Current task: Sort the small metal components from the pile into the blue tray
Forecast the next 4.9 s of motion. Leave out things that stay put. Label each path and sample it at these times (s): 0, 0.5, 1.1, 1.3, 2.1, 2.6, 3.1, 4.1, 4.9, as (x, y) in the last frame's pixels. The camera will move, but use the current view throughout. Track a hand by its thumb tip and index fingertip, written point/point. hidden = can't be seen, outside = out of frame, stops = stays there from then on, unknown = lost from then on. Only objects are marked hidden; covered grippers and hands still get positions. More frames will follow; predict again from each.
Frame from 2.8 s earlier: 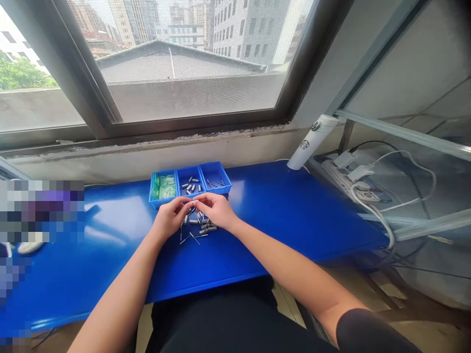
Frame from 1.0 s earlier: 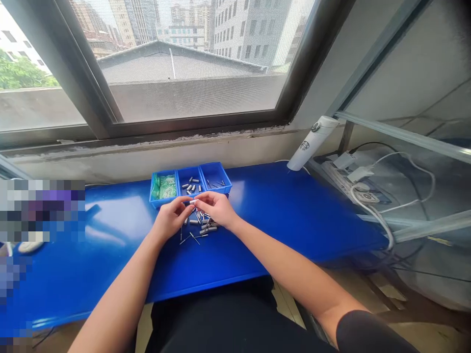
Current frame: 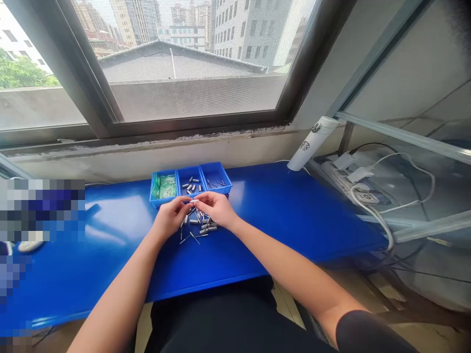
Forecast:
left hand: (192, 206)/(192, 203) (193, 207)/(192, 202) (190, 205)/(193, 208) (190, 205)/(192, 209) (181, 201)/(184, 195) stops
right hand: (194, 204)/(195, 201) (194, 203)/(195, 201) (194, 204)/(194, 201) (193, 204)/(196, 202) (194, 204)/(196, 202) (198, 202)/(196, 200) (193, 223)/(188, 217) (201, 222)/(193, 217) (200, 220)/(192, 216)

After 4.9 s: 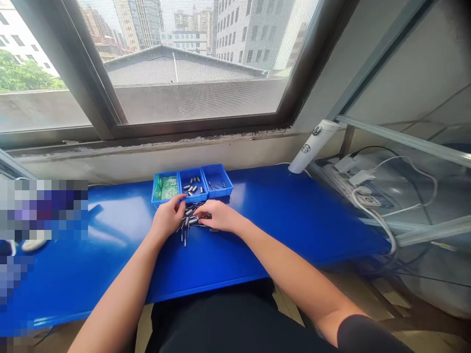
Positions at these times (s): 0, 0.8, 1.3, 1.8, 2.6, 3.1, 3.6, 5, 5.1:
small silver metal cylinder: hidden (198, 219) (198, 202) (196, 206) stops
left hand: (184, 203)/(186, 197) (185, 204)/(187, 197) (192, 208)/(192, 205) (197, 211)/(197, 207) (194, 208)/(194, 206) (195, 209)/(195, 203) (194, 208)/(195, 205) (193, 208)/(194, 207) (193, 207)/(193, 210)
right hand: (201, 222)/(193, 218) (199, 224)/(194, 222) (199, 206)/(197, 199) (196, 206)/(196, 201) stops

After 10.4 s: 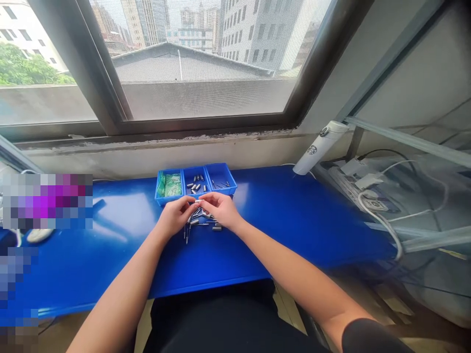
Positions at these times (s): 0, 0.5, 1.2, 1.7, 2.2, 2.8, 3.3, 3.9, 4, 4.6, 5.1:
left hand: (198, 206)/(197, 204) (197, 206)/(196, 207) (198, 207)/(197, 201) (195, 204)/(196, 205) (189, 202)/(189, 194) (189, 202)/(190, 193) (189, 202)/(190, 194) (189, 203)/(191, 193) (189, 203)/(191, 193) (198, 210)/(199, 200) (198, 207)/(198, 206)
right hand: (198, 203)/(199, 201) (199, 204)/(199, 200) (198, 203)/(200, 201) (197, 204)/(199, 201) (199, 203)/(202, 201) (201, 202)/(201, 186) (201, 214)/(195, 210) (204, 215)/(196, 210) (204, 215)/(195, 211) (203, 203)/(202, 194) (198, 208)/(198, 202)

